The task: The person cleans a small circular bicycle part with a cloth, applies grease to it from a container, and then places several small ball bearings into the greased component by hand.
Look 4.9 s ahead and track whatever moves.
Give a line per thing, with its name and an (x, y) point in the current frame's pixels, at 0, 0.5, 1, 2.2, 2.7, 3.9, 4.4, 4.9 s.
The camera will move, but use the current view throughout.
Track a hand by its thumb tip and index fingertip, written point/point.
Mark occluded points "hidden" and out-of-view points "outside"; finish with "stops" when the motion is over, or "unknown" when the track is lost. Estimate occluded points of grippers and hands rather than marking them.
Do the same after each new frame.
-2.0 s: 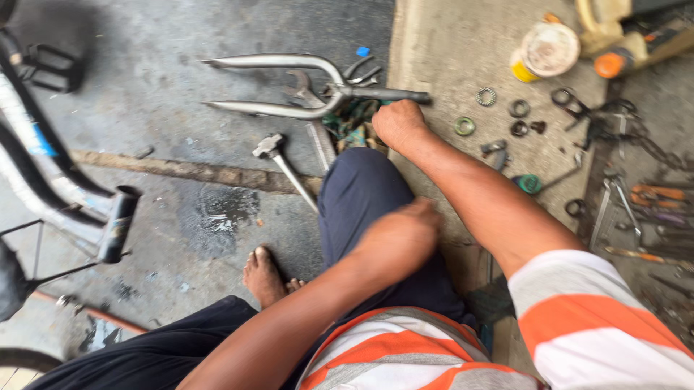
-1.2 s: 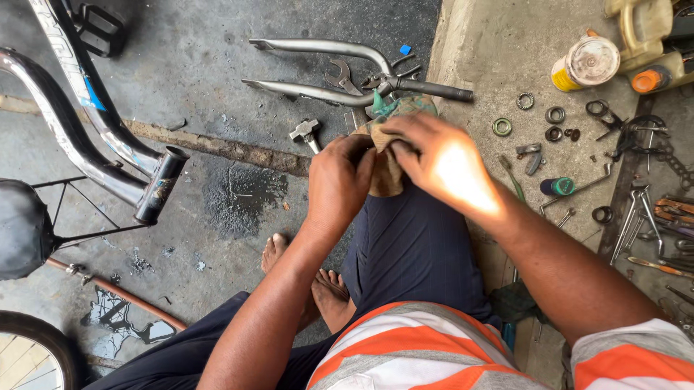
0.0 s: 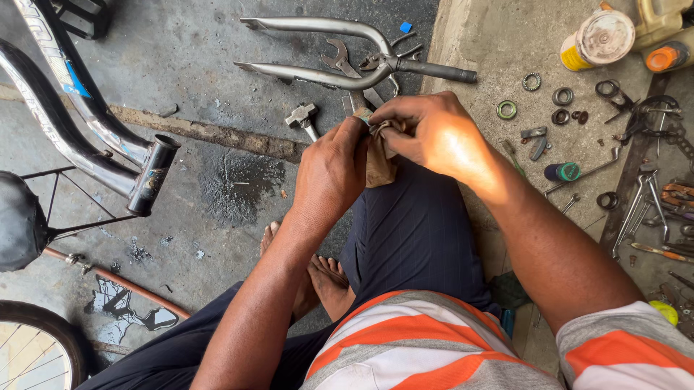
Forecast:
green and tan cloth rag: (380, 154) (380, 162) (376, 164) (380, 109) (383, 116) (373, 100) (388, 127) (375, 161)
small metal bearing cup ring: (363, 124) (373, 125) (368, 124) (343, 108) (354, 124) (358, 126) (360, 125) (363, 123)
left hand: (368, 140)/(361, 132) (368, 139)/(365, 127) (364, 136)/(357, 128) (335, 111)/(341, 115) (351, 117)/(356, 112) (349, 116)/(358, 112) (361, 118)/(360, 116) (360, 125)/(354, 106)
right hand: (384, 132)/(373, 117) (385, 127)/(378, 118) (376, 126)/(372, 115) (405, 80)/(400, 68) (398, 108)/(399, 93) (401, 111)/(399, 103) (389, 118)/(392, 103) (372, 138)/(366, 129)

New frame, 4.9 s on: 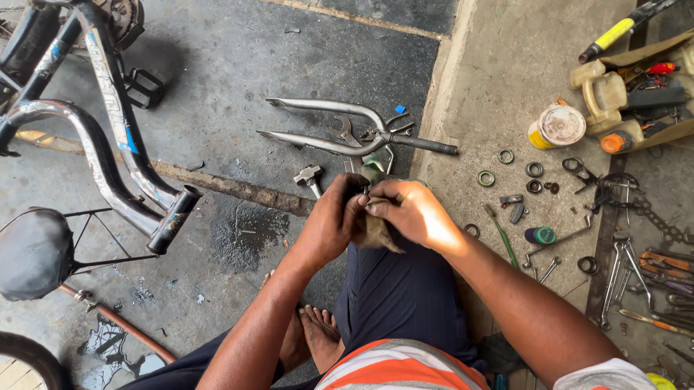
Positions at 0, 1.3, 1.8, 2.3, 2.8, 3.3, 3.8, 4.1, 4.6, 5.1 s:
green and tan cloth rag: (375, 225) (328, 221) (328, 221) (328, 221) (328, 221) (328, 221) (387, 189) (384, 202) (353, 222) (342, 185)
small metal bearing cup ring: (367, 193) (432, 236) (432, 236) (432, 236) (432, 236) (432, 236) (478, 233) (447, 201) (336, 182) hidden
left hand: (364, 194)/(360, 179) (254, 238)/(244, 231) (157, 226)/(148, 222) (148, 223)/(142, 218) (95, 226)/(97, 218) (332, 184)/(322, 162) (358, 194)/(354, 181) (378, 200)/(369, 197) (332, 187)/(333, 190) (336, 194)/(331, 191)
right hand: (374, 206)/(369, 198) (375, 185)/(372, 166) (300, 195)/(293, 180) (319, 198)/(313, 186) (324, 184)/(318, 171) (470, 182)/(468, 167) (473, 243)/(485, 225) (441, 216)/(450, 196) (380, 216)/(372, 197) (360, 191)/(353, 174)

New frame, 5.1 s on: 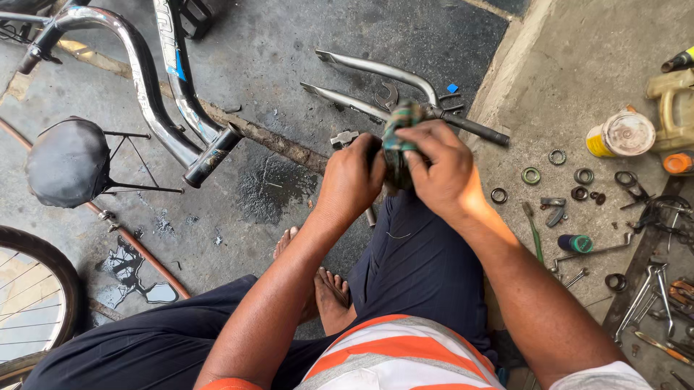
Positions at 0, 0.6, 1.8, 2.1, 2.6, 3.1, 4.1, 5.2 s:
green and tan cloth rag: (399, 141) (399, 148) (390, 138) (405, 136) (405, 160) (394, 147) (407, 165) (394, 158)
small metal bearing cup ring: hidden hidden (408, 150) (393, 149) hidden hidden (366, 140) (391, 150)
left hand: (381, 154)/(375, 149) (385, 158)/(378, 146) (400, 165)/(396, 156) (393, 159)/(388, 150) (393, 165)/(387, 153) (385, 162)/(380, 150) (361, 139)/(364, 143) (387, 156)/(383, 151)
right hand: (408, 154)/(406, 134) (399, 151)/(399, 132) (421, 127)/(418, 114) (424, 157)/(415, 128) (407, 165)/(407, 138) (396, 163)/(401, 142) (421, 141)/(421, 138) (401, 158)/(398, 150)

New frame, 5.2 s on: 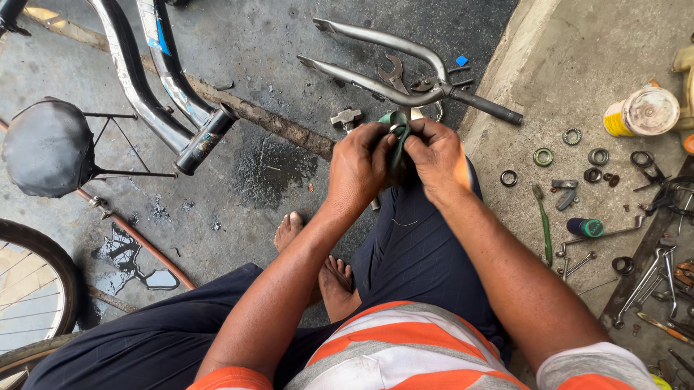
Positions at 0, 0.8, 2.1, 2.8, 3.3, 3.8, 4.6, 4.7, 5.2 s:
green and tan cloth rag: (398, 139) (384, 135) (384, 136) (395, 137) (405, 134) (384, 138) (382, 136) (386, 149) (388, 155)
left hand: (390, 137)/(386, 132) (382, 152)/(378, 145) (383, 153)/(380, 148) (385, 141)/(380, 138) (381, 134)/(380, 139) (384, 146)/(376, 141) (384, 148)/(377, 140) (385, 146)/(377, 139) (380, 142)/(374, 138)
right hand: (404, 138)/(401, 130) (403, 147)/(397, 130) (397, 154)/(397, 135) (401, 140)/(400, 128) (419, 120)/(410, 108) (395, 149)/(390, 127) (398, 146)/(397, 132) (397, 143)/(396, 129) (394, 140)/(397, 129)

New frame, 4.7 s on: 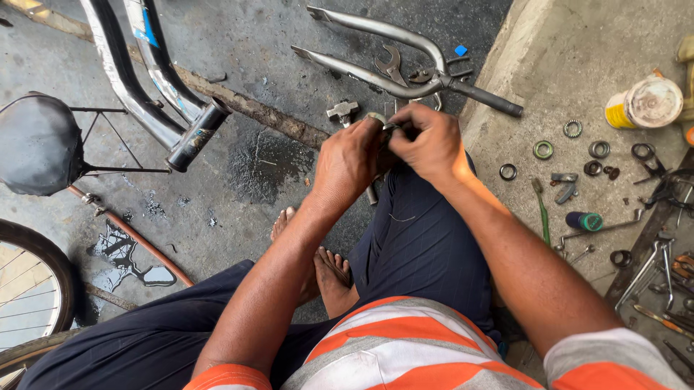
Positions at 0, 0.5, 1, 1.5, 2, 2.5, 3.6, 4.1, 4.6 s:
green and tan cloth rag: (384, 141) (385, 148) (388, 145) (378, 128) (389, 150) (395, 141) (409, 158) (393, 116) (401, 147)
small metal bearing cup ring: hidden (386, 129) (386, 121) (385, 122) (384, 123) (369, 133) hidden hidden hidden
left hand: (382, 139)/(374, 131) (377, 134)/(371, 130) (376, 125)/(372, 123) (366, 117)/(369, 121) (388, 155)/(379, 143) (368, 125)/(370, 131) (394, 134)/(395, 128) (377, 127)/(384, 129) (394, 141)/(396, 130)
right hand: (394, 135)/(393, 120) (392, 132)/(394, 121) (392, 126)/(390, 119) (389, 121)/(395, 101) (392, 118)/(402, 123) (421, 106)/(419, 103) (414, 136)/(412, 139) (392, 156)/(389, 146) (405, 142)/(404, 143)

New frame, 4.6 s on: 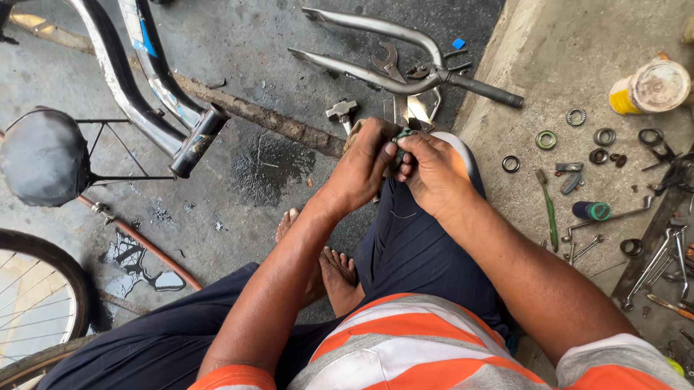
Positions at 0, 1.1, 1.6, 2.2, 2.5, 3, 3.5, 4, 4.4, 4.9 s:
green and tan cloth rag: (399, 146) (387, 129) (390, 134) (393, 144) (389, 142) (382, 123) (401, 105) (395, 114) (382, 144) (410, 134)
small metal bearing cup ring: hidden hidden hidden hidden (373, 116) (383, 118) (380, 124) (380, 130) (372, 124) (404, 119)
left hand: (391, 141)/(394, 130) (388, 147)/(389, 141) (384, 143)/(385, 133) (379, 128)/(376, 129) (363, 118)/(369, 122) (381, 126)/(382, 129) (376, 128)/(379, 131) (375, 129)/(376, 127) (368, 121)/(371, 123) (399, 117)/(401, 123)
right hand: (403, 141)/(402, 142) (401, 148)/(397, 131) (401, 137)/(400, 128) (395, 133)/(394, 123) (405, 125)/(402, 121) (393, 129)/(401, 122) (427, 101)/(432, 85) (404, 115)/(401, 101) (392, 132)/(391, 127) (530, 142)/(540, 124)

